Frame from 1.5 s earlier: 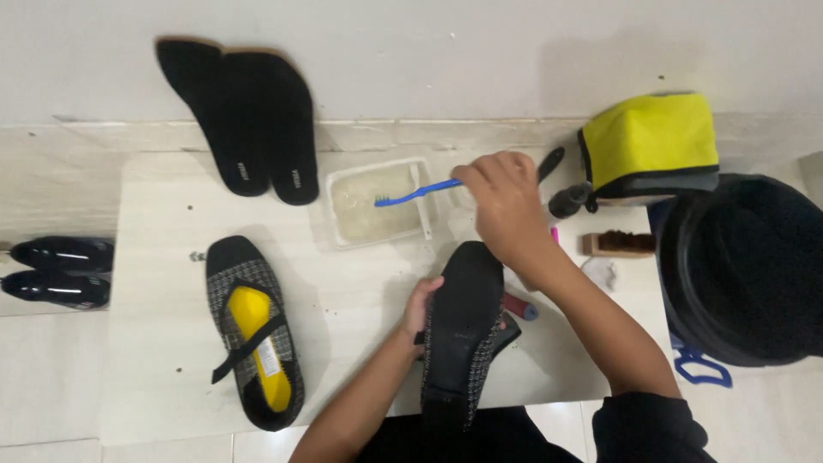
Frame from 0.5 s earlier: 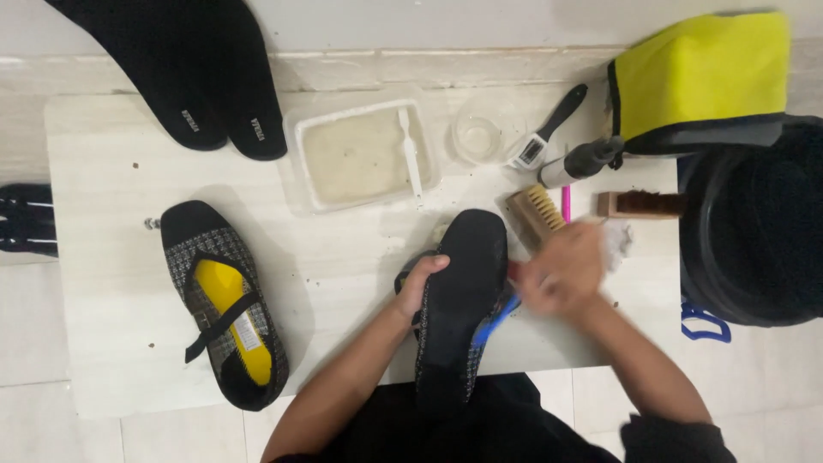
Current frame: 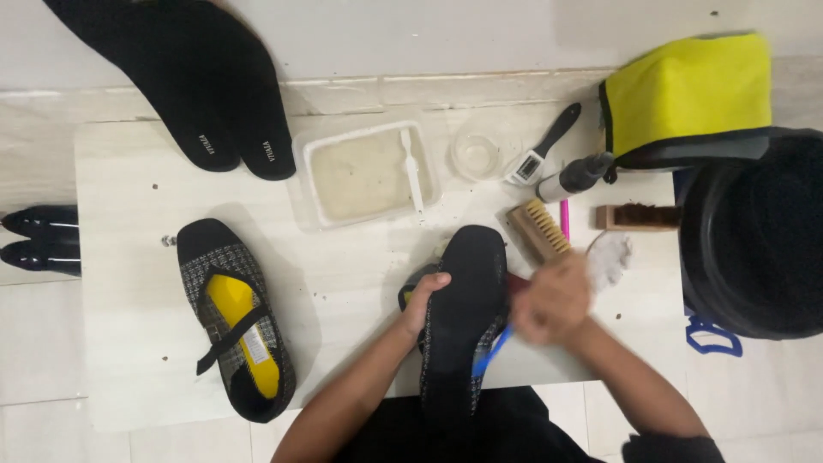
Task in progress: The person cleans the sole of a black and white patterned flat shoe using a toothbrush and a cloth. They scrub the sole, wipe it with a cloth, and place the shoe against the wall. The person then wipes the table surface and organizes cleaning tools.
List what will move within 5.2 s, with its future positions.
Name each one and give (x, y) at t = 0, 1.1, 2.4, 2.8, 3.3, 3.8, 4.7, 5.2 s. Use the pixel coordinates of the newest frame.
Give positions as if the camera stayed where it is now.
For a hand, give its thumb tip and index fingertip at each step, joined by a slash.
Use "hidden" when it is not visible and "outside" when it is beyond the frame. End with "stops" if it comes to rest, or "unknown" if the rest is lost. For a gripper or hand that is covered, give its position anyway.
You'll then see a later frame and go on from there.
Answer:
blue toothbrush: (504, 337) (536, 159) (489, 346) (530, 290) (526, 292) (493, 341) (506, 330) (488, 365)
left hand: (441, 276)/(467, 277) (439, 262)/(464, 263) (443, 272)/(465, 257) (435, 281)/(456, 266) (426, 285)/(447, 277) (435, 286)/(461, 273) (442, 269)/(465, 266) (433, 260)/(460, 246)
right hand: (517, 298)/(535, 309) (531, 157)/(545, 165) (488, 351)/(504, 314) (512, 323)/(535, 292) (511, 312)/(535, 278) (491, 341)/(512, 309) (492, 366)/(506, 335) (490, 371)/(506, 329)

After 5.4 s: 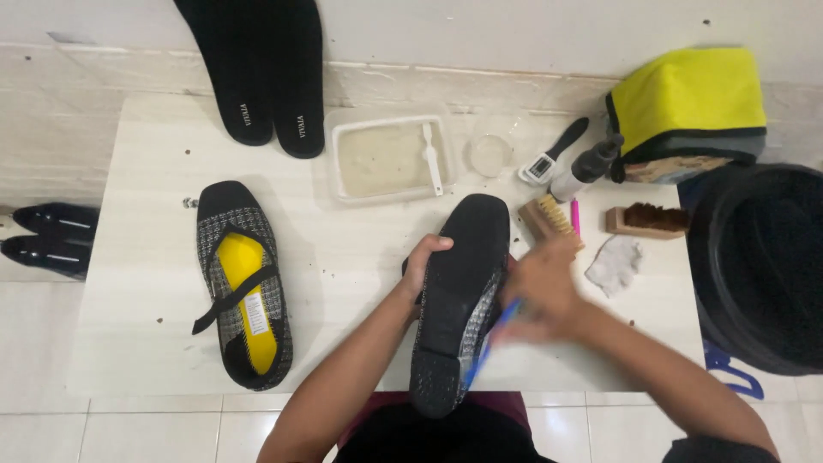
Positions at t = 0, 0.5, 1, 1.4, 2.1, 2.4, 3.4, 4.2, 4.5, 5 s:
black and white patterned flat shoe: (458, 304) (461, 300) (462, 300) (461, 307) (440, 288) (409, 278) (461, 297) (458, 297) (458, 302) (436, 283)
blue toothbrush: (498, 329) (529, 274) (529, 271) (512, 310) (599, 242) (543, 333) (550, 368) (591, 382) (557, 378) (549, 431)
small grey and yellow cloth: (510, 291) (510, 291) (510, 291) (510, 291) (510, 291) (479, 292) (508, 264) (515, 296) (509, 287) (490, 324)
left hand: (447, 244)/(471, 238) (445, 247)/(469, 239) (449, 247)/(470, 242) (452, 246)/(473, 240) (418, 231)/(460, 211) (362, 232)/(429, 176) (449, 244)/(465, 212) (433, 236)/(454, 232) (440, 237)/(460, 242) (410, 223)/(443, 204)
right hand: (500, 319)/(524, 284) (507, 309)/(527, 281) (514, 309)/(534, 278) (514, 296)/(541, 269) (565, 288)/(563, 234) (509, 322)/(507, 287) (511, 301)/(508, 295) (545, 320)/(539, 316) (526, 307)/(521, 309) (497, 401)/(498, 399)

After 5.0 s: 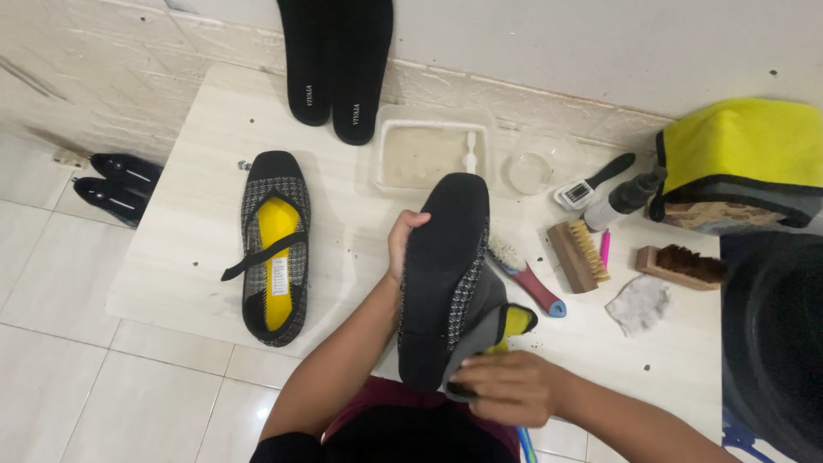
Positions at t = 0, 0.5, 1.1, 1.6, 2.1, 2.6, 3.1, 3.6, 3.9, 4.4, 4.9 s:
black and white patterned flat shoe: (444, 280) (453, 295) (432, 280) (431, 278) (437, 280) (447, 274) (434, 265) (410, 244) (423, 243) (466, 238) (475, 325)
blue toothbrush: (525, 440) (529, 428) (544, 430) (533, 416) (533, 410) (543, 389) (553, 381) (553, 381) (552, 382) (640, 354) (641, 322)
small grey and yellow cloth: (489, 329) (494, 320) (488, 316) (483, 313) (483, 316) (483, 329) (488, 312) (491, 318) stops
left hand: (430, 218)/(465, 207) (442, 224)/(481, 218) (413, 208)/(449, 193) (412, 209)/(448, 194) (414, 213)/(451, 200) (422, 222)/(443, 224) (399, 215)/(418, 209) (335, 224)/(362, 194) (350, 216)/(374, 193) (359, 210)/(416, 176) (493, 311)/(527, 240)
right hand: (479, 399)/(481, 399) (485, 362)/(487, 363) (503, 397)/(498, 389) (491, 351)/(476, 346) (496, 341)/(478, 339) (493, 316)/(480, 296) (496, 310)/(480, 290) (495, 327)/(517, 260) (498, 318)/(517, 258) (580, 283)/(581, 231) (576, 263)/(557, 228)

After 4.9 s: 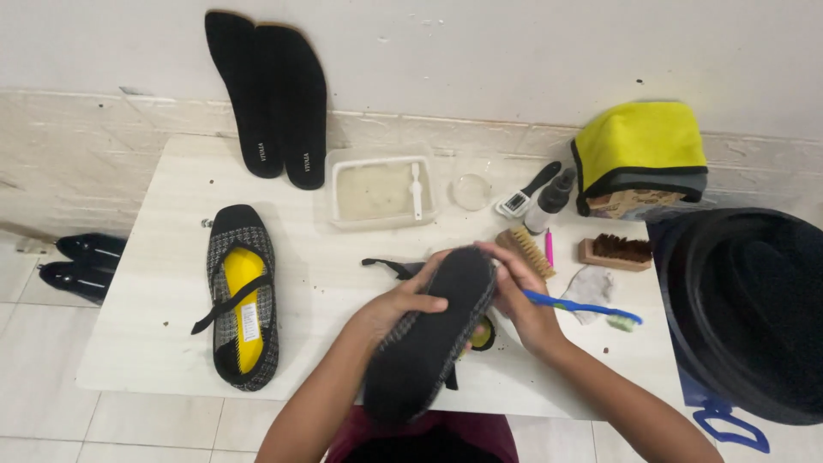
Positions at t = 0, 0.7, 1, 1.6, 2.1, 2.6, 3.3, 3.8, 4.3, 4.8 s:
black and white patterned flat shoe: (431, 334) (416, 341) (408, 336) (400, 338) (404, 341) (407, 339) (407, 333) (408, 331) (407, 335) (409, 338)
blue toothbrush: (574, 306) (460, 194) (431, 173) (432, 168) (487, 278) (473, 309) (451, 347) (487, 321) (481, 298) (471, 302)
left hand: (439, 316)/(464, 249) (447, 277)/(457, 249) (407, 258)/(440, 240) (414, 276)/(453, 260) (428, 279)/(458, 263) stops
right hand: (510, 263)/(492, 236) (469, 206)/(474, 196) (436, 176)/(442, 176) (453, 170)/(441, 169) (485, 253)/(509, 261) (485, 256)/(504, 272) (465, 295)/(481, 301) (491, 294)/(505, 296) (483, 278)/(493, 281) (482, 255)/(492, 260)

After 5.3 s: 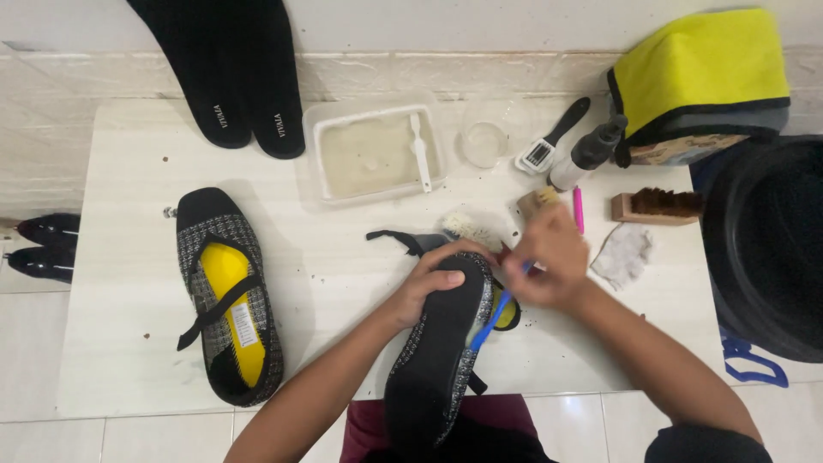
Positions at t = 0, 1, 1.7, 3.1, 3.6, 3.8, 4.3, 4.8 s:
black and white patterned flat shoe: (440, 349) (439, 356) (437, 357) (434, 340) (442, 342) (438, 345) (431, 337) (427, 335)
blue toothbrush: (503, 304) (481, 376) (530, 247) (496, 262) (584, 299) (535, 376) (543, 383) (575, 331)
small grey and yellow cloth: (504, 310) (504, 310) (504, 310) (497, 308) (494, 272) (488, 276) (473, 309) (492, 288)
left hand: (463, 277)/(495, 254) (460, 280)/(489, 254) (461, 279)/(493, 259) (432, 267)/(469, 241) (448, 270)/(471, 243) (443, 269)/(459, 249) (429, 252)/(444, 236) (418, 248)/(438, 222)
right hand: (514, 245)/(526, 250) (481, 329)/(499, 329) (520, 241)/(531, 242) (486, 290)/(490, 280) (505, 273)/(510, 266) (492, 314)/(492, 313) (480, 357)/(477, 347) (505, 290)/(509, 282)

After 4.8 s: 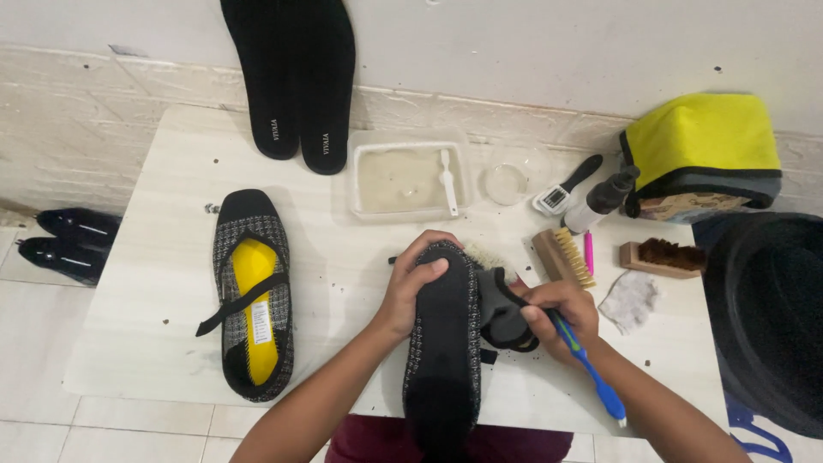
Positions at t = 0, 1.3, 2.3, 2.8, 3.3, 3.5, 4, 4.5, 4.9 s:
black and white patterned flat shoe: (442, 345) (426, 326) (436, 342) (440, 335) (442, 326) stops
blue toothbrush: (583, 359) (601, 314) (537, 237) (469, 173) (532, 279) (516, 357) (491, 396) (505, 355) (501, 339)
small grey and yellow cloth: (504, 313) (494, 335) (499, 341) stops
left hand: (445, 260)/(462, 242) (384, 214)/(411, 223) (424, 237)/(449, 242) (447, 240)/(461, 229) (460, 262)/(464, 234) (459, 261)/(463, 228) (460, 267)/(467, 229) stops
right hand: (518, 313)/(522, 307) (518, 319)/(520, 314) (522, 247)/(527, 218) (479, 175)/(479, 167) (533, 241)/(541, 243) (510, 336)/(531, 330) (499, 341)/(528, 345) (493, 311)/(519, 317) (486, 312)/(512, 314)

